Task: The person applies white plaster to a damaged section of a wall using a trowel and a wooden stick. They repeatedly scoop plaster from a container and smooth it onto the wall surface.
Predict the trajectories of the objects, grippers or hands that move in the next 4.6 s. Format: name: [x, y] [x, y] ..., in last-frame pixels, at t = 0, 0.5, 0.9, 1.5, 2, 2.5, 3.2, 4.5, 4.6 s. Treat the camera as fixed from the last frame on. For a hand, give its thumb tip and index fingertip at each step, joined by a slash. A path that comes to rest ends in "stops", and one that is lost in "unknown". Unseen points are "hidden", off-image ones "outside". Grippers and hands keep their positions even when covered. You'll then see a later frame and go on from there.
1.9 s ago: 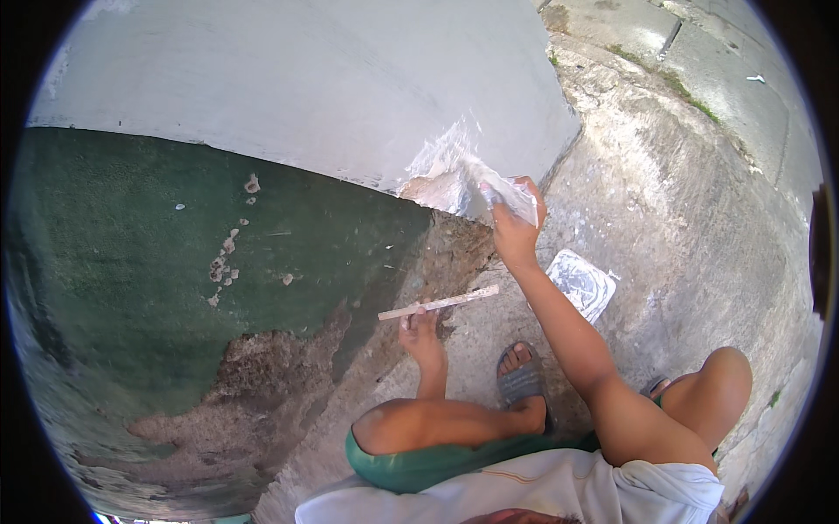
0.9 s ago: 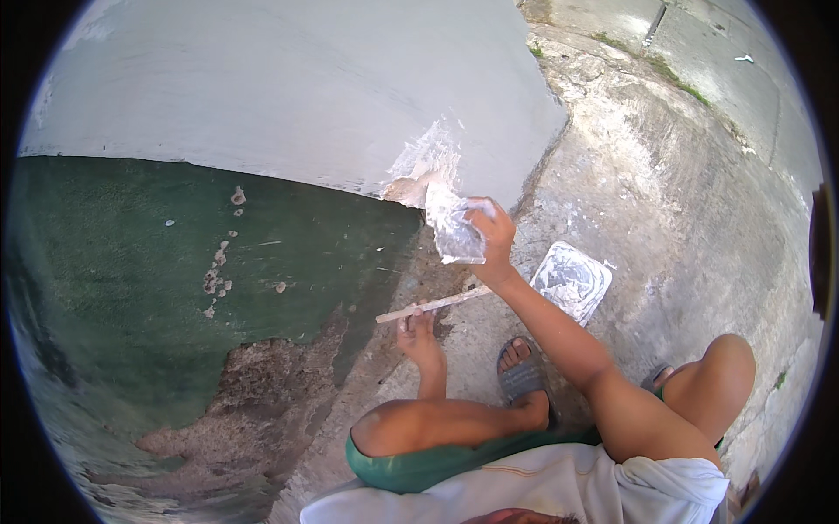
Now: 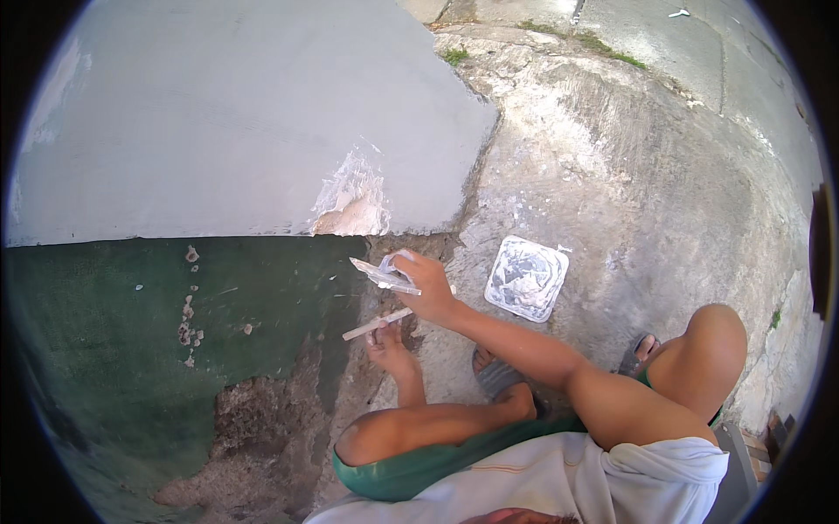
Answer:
plaster-covered flat scraper blades: [384, 275] [459, 215] [419, 209] [420, 172] [407, 157] [413, 156] [460, 145] [401, 208] [399, 206]
wooden stick: [393, 317] [362, 311] [235, 346] [240, 367] [245, 350] [245, 342] [267, 361] [217, 342] [219, 342]
left hand: [384, 325]/[377, 320] [342, 322]/[339, 316] [222, 354]/[214, 342] [225, 377]/[213, 363] [225, 363]/[214, 350] [216, 356]/[204, 343] [250, 364]/[236, 355] [198, 371]/[187, 358] [190, 386]/[177, 365]
right hand: [392, 285]/[390, 267] [450, 228]/[453, 208] [413, 218]/[413, 198] [412, 194]/[413, 180] [404, 169]/[405, 162] [405, 172]/[403, 163] [450, 161]/[452, 150] [388, 232]/[390, 216] [388, 229]/[394, 197]

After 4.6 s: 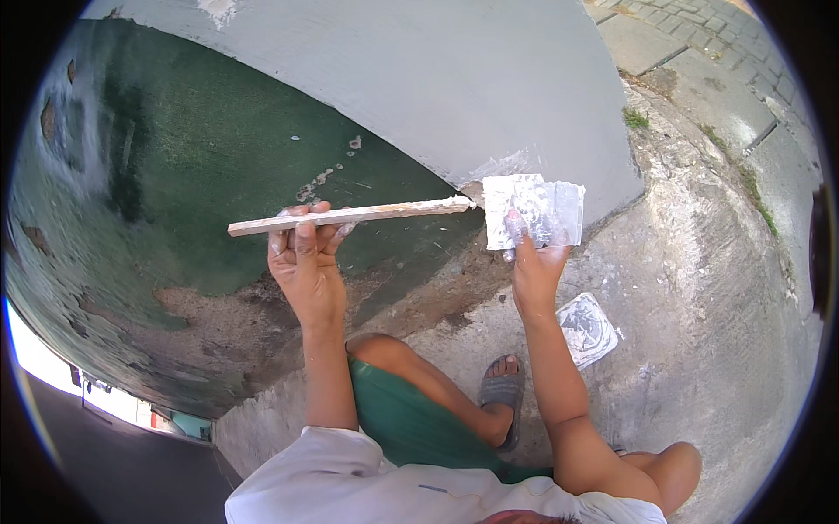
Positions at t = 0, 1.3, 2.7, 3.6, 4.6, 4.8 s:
plaster-covered flat scraper blades: [532, 212] [511, 235] [500, 242] [528, 227] [500, 231] [490, 236]
wooden stick: [350, 215] [346, 238] [336, 235] [345, 256] [341, 246] [339, 246]
left hand: [305, 229]/[302, 209] [310, 250]/[299, 233] [291, 247]/[283, 227] [302, 278]/[290, 258] [294, 264]/[284, 257] [302, 259]/[292, 252]
right hand: [515, 223]/[532, 203] [490, 241]/[506, 223] [497, 256]/[503, 227] [510, 239]/[529, 211] [500, 241]/[500, 223] [488, 246]/[489, 226]

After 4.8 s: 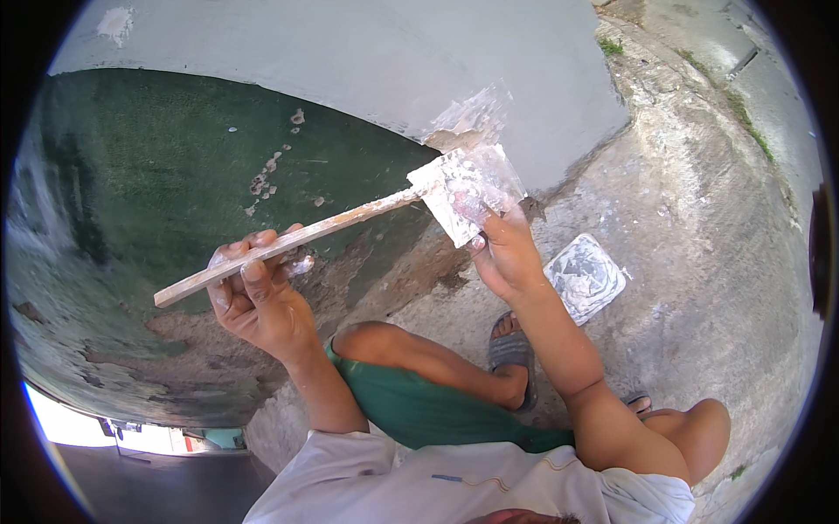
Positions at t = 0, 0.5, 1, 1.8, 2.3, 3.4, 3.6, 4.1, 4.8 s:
plaster-covered flat scraper blades: [467, 191] [463, 193] [487, 175] [503, 182] [461, 204] [714, 174] [719, 187] [688, 199] [684, 200]
wooden stick: [288, 241] [288, 245] [291, 227] [307, 223] [301, 230] [492, 248] [524, 243] [545, 244] [541, 236]
left hand: [249, 267]/[239, 261] [263, 270]/[250, 245] [222, 239]/[229, 235] [238, 244]/[245, 250] [268, 228]/[270, 230] [466, 238]/[463, 244] [496, 250]/[503, 254] [537, 270]/[533, 265] [556, 267]/[548, 264]
right hand: [466, 203]/[463, 180] [454, 210]/[457, 182] [485, 193]/[487, 160] [480, 198]/[509, 167] [437, 221]/[457, 190] [710, 185]/[705, 168] [709, 197]/[710, 184] [680, 204]/[681, 192] [671, 200]/[677, 191]

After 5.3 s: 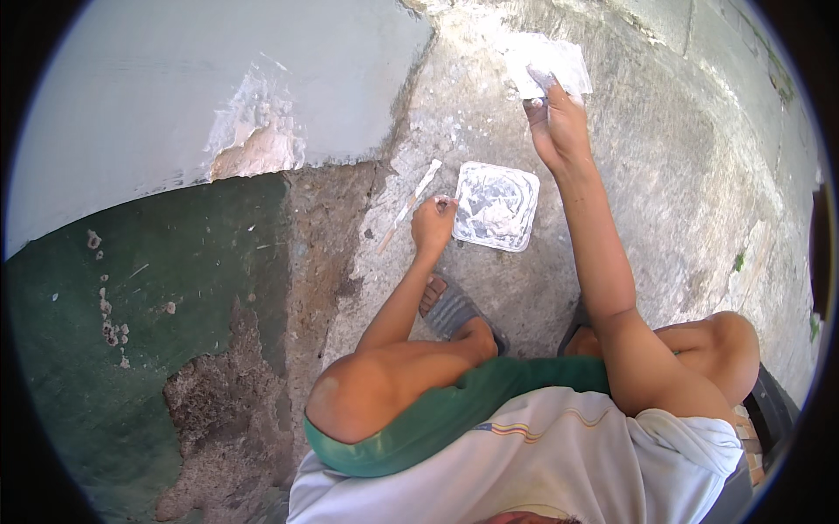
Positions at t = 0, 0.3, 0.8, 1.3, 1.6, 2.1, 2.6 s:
plaster-covered flat scraper blades: [548, 68] [557, 71] [559, 60] [550, 56] outside hidden hidden
square plastic plaster container: [494, 206] [497, 205] [501, 206] [500, 203] [479, 180] hidden hidden
left hand: [455, 205]/[446, 206] [460, 204]/[454, 205] [464, 196]/[477, 195] [464, 194]/[482, 189] [441, 173]/[468, 167] [281, 352]/[490, 309] unknown
right hand: [536, 76]/[540, 64] [547, 74]/[547, 64] [553, 65]/[549, 54] [551, 62]/[541, 51] [599, 12]/[588, 3] unknown

